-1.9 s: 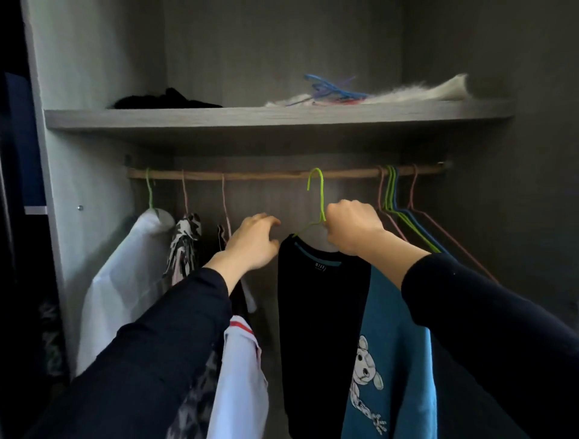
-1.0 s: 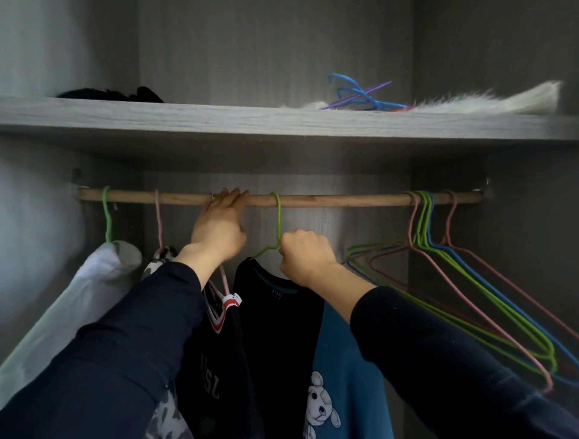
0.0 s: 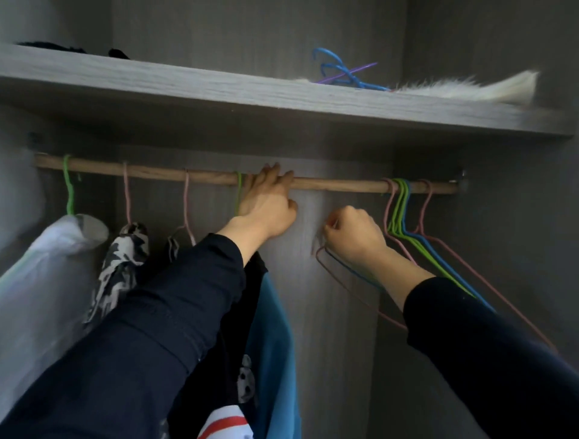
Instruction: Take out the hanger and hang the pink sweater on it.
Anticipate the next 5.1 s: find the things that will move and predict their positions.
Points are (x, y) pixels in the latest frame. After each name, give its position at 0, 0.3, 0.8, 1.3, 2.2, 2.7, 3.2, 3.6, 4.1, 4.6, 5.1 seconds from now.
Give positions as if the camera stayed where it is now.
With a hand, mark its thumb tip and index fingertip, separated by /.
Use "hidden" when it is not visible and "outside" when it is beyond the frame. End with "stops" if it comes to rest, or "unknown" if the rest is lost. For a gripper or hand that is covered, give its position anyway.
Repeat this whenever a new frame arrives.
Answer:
pink wire hanger: (386, 235) (385, 236) (371, 231) (381, 287) hidden hidden hidden hidden hidden hidden hidden
left hand: (289, 197)/(288, 164) (301, 201)/(295, 170) (304, 197)/(295, 169) (329, 219)/(312, 187) unknown
right hand: (326, 225)/(329, 229) (392, 236)/(393, 218) (373, 222)/(377, 227) (377, 283)/(380, 302) unknown

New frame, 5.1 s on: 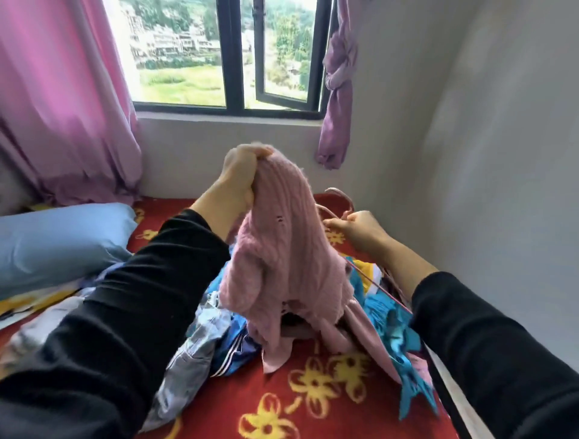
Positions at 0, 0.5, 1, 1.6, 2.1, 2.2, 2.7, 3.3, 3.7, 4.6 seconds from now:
pink wire hanger: (340, 217) (314, 251) (285, 192) (285, 163) (315, 211) (315, 215) (344, 152) (322, 185) (322, 173) (315, 223)
pink knit sweater: (282, 258) (248, 275) (240, 309) (282, 285) (283, 303) (281, 303) (268, 313) (268, 295) (261, 275) (250, 291)
left hand: (272, 157)/(279, 153) (229, 151)/(236, 149) (177, 249)/(175, 254) (242, 211)/(249, 217) (257, 236)/(259, 244) (253, 235)/(258, 241) (252, 220)/(257, 224) (233, 193)/(241, 193) (200, 166)/(211, 161) (214, 146)/(229, 191)
right hand: (321, 221)/(333, 234) (286, 251)/(273, 266) (281, 229)/(281, 226) (282, 198)/(270, 182) (316, 239)/(313, 229) (310, 246)/(312, 231) (339, 142)/(348, 166) (318, 183)/(327, 200) (317, 170)/(327, 192) (312, 220)/(313, 236)

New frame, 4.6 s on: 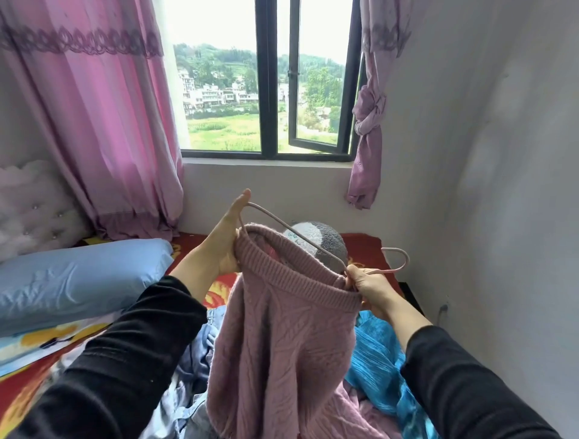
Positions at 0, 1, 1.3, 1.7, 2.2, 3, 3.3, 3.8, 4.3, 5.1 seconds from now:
pink wire hanger: (348, 270) (337, 264) (335, 251) (344, 251) (340, 221) (139, 165) outside hidden hidden hidden
pink knit sweater: (280, 344) (304, 350) (315, 348) (313, 349) (303, 329) (153, 348) outside hidden hidden hidden
left hand: (252, 195)/(263, 236) (272, 247)/(258, 255) (282, 264)/(279, 252) (268, 265)/(270, 269) (228, 242)/(237, 238) outside unknown
right hand: (346, 267)/(347, 284) (328, 261)/(346, 274) (323, 250)/(333, 263) (329, 245)/(340, 263) (319, 219)/(333, 239) (117, 161)/(143, 194) outside unknown

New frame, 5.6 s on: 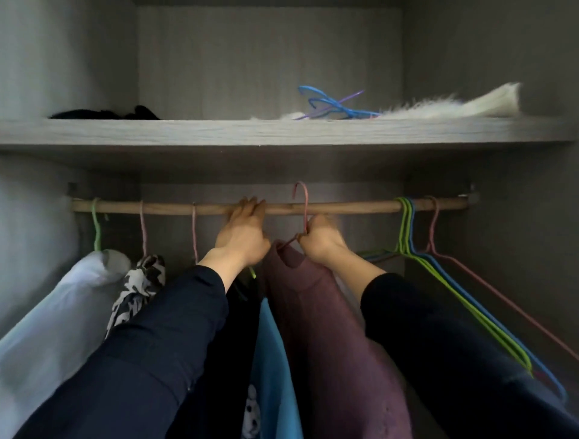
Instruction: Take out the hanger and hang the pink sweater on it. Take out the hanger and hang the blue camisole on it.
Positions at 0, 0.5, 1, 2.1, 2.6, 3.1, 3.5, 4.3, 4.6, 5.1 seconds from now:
pink wire hanger: (305, 231) (293, 252) (293, 252) (293, 252) (293, 252) hidden hidden hidden hidden hidden
pink knit sweater: (335, 353) (339, 372) (339, 372) (339, 372) (339, 372) (339, 372) hidden hidden hidden hidden
green wire hanger: (400, 252) (400, 252) (400, 252) (385, 265) outside hidden hidden hidden hidden hidden
left hand: (262, 230)/(262, 195) (268, 212)/(266, 202) (337, 221)/(334, 195) (352, 235)/(339, 203) (489, 352)/(466, 302) unknown
right hand: (298, 234)/(303, 234) (301, 236)/(311, 257) (410, 261)/(411, 243) (391, 276)/(399, 286) outside unknown

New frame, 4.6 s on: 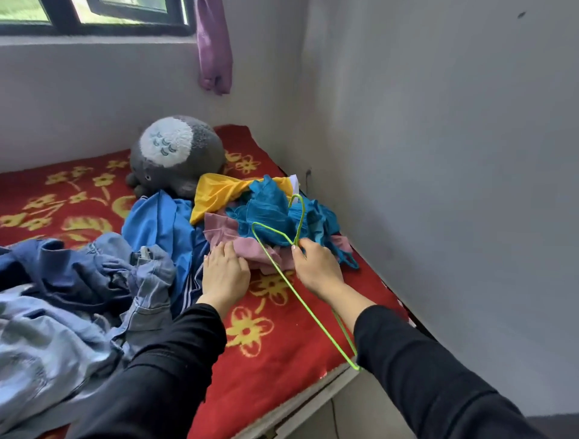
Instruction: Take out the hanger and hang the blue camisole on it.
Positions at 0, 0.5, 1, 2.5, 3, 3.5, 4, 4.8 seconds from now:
green wire hanger: (295, 243) (332, 214) (353, 224) (284, 107) (275, 96) (316, 73) (303, 91) (299, 74)
blue camisole: (285, 217) (285, 217) (285, 217) (251, 174) (263, 206) (258, 201) (258, 200) (271, 190)
left hand: (237, 256)/(229, 241) (273, 232)/(270, 232) (310, 224)/(300, 208) (227, 34)/(221, 34) (270, 174)/(258, 177) (229, 84)/(244, 100) (228, 63)/(223, 77) (220, 84)/(215, 106)
right hand: (296, 245)/(303, 259) (331, 211)/(329, 225) (352, 224)/(350, 232) (270, 130)/(285, 126) (270, 110)/(270, 105) (314, 61)/(315, 81) (293, 91)/(305, 100) (285, 79)/(300, 91)

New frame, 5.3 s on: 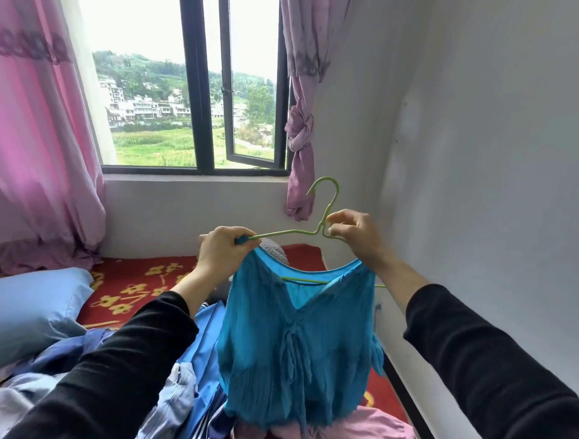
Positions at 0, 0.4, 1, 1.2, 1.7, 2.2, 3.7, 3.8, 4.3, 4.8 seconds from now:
green wire hanger: (322, 231) (256, 178) outside hidden hidden hidden hidden hidden hidden hidden
blue camisole: (299, 339) (257, 307) (37, 404) outside hidden hidden hidden hidden hidden hidden
left hand: (259, 236)/(259, 235) (186, 193)/(183, 192) outside unknown
right hand: (325, 229)/(324, 228) (314, 205)/(317, 201) (80, 141)/(73, 113) outside unknown

